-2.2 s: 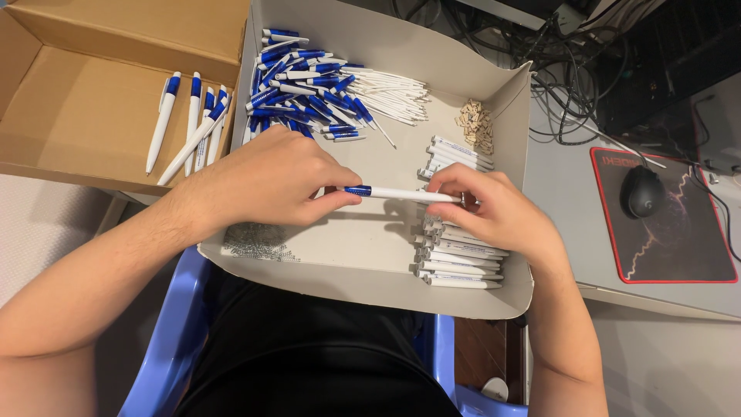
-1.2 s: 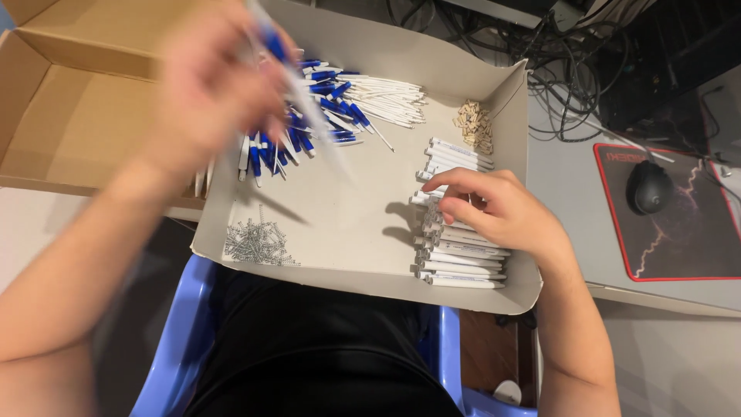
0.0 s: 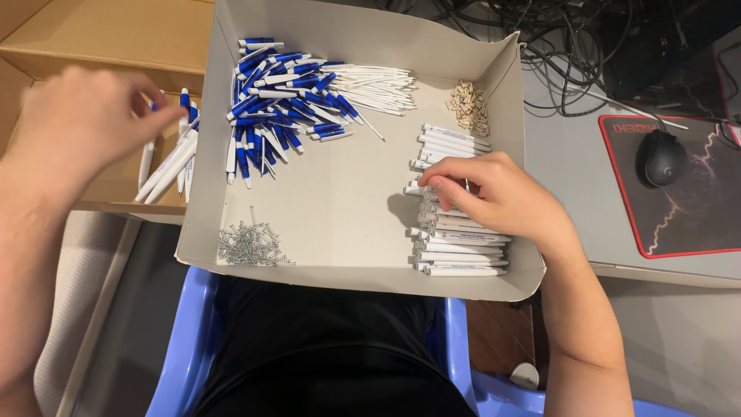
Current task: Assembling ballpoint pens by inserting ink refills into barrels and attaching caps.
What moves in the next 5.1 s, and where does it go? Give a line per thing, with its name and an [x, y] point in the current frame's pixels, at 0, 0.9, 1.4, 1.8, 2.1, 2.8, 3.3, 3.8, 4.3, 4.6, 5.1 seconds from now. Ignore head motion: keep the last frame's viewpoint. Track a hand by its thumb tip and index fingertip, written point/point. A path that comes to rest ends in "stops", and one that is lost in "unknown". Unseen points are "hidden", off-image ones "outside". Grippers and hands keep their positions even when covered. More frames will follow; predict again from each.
thin white ink refill: [369, 124] [379, 135] [390, 143] [414, 116] [440, 174] [430, 189] [430, 189] [431, 188] [429, 185] [425, 187] [424, 191]
small metal spring: hidden hidden hidden hidden hidden hidden hidden hidden [380, 155] [414, 161] [420, 178]
left hand: [181, 110]/[158, 114] [376, 125]/[372, 126] [390, 127]/[386, 128] [438, 131]/[436, 131] [439, 180]/[437, 169] [244, 201]/[248, 212] [252, 199]/[257, 208] [255, 173]/[261, 181] [380, 159]/[369, 157] [408, 160]/[408, 170] [418, 175]/[417, 184]
right hand: [435, 182]/[423, 188] [434, 188]/[425, 196] [433, 187]/[422, 193] [438, 179]/[426, 175] [435, 191]/[420, 195] [431, 193]/[420, 202] [430, 193]/[423, 205] [430, 194]/[421, 205] [425, 201]/[438, 213] [427, 207]/[435, 217] [425, 211]/[435, 220]

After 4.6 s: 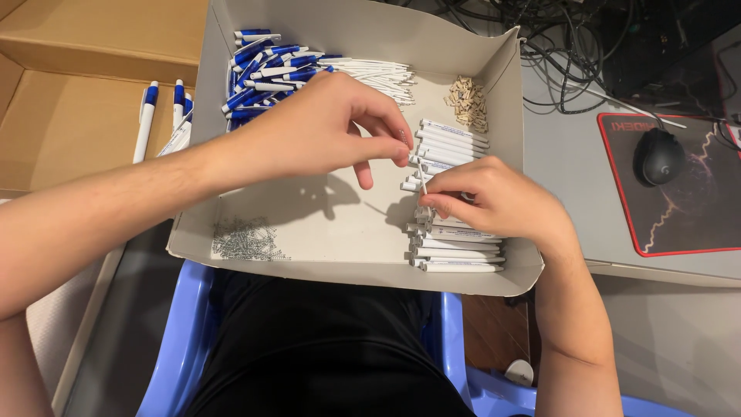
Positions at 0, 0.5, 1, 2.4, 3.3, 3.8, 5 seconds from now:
thin white ink refill: [423, 182] [422, 186] [425, 188] [351, 182] [356, 181] [359, 181] hidden
small metal spring: [412, 154] [418, 172] [425, 188] [341, 193] [344, 194] [344, 195] hidden
white pen barrel: hidden hidden hidden [456, 208] [397, 153] [386, 159] [377, 139]
left hand: [406, 153]/[406, 163] [416, 168]/[415, 178] [417, 197]/[425, 202] [344, 181]/[348, 181] [345, 180]/[348, 195] [346, 183]/[349, 193] [376, 137]/[372, 134]
right hand: [425, 201]/[432, 212] [423, 206]/[433, 215] [426, 200]/[426, 211] [448, 205]/[445, 205] [382, 146]/[382, 156] [387, 141]/[382, 160] [378, 147]/[384, 144]

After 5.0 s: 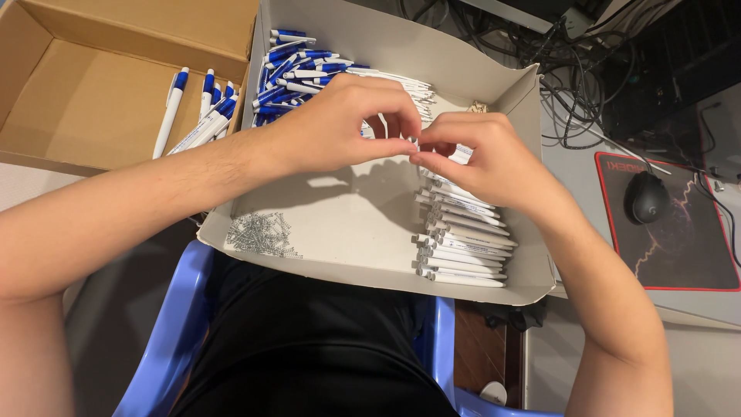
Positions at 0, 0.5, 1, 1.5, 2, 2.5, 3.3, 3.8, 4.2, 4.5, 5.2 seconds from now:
white pen barrel: [413, 151] [392, 176] [392, 177] [392, 176] [393, 176] [395, 180] [394, 183] [394, 185] [393, 182] [398, 178] [397, 178]
small beige plastic click part: hidden hidden hidden hidden [462, 106] [431, 151] [411, 170] [408, 174] hidden hidden hidden
left hand: [414, 149]/[412, 146] [400, 166]/[402, 167] [398, 166]/[405, 172] [394, 167]/[408, 172] [399, 172]/[404, 168] [402, 177]/[403, 175] [398, 175]/[401, 177] [399, 179]/[403, 181] [401, 172]/[401, 175] [392, 168]/[391, 165] [339, 130]/[334, 129]
right hand: [412, 158]/[417, 156] [482, 124]/[479, 118] [466, 127]/[466, 120] [467, 129]/[471, 123] [467, 107]/[467, 102] [439, 148]/[433, 152] [418, 172]/[410, 172] [413, 172]/[406, 174] [419, 164]/[406, 165] [422, 164]/[409, 158] [418, 165]/[412, 154]

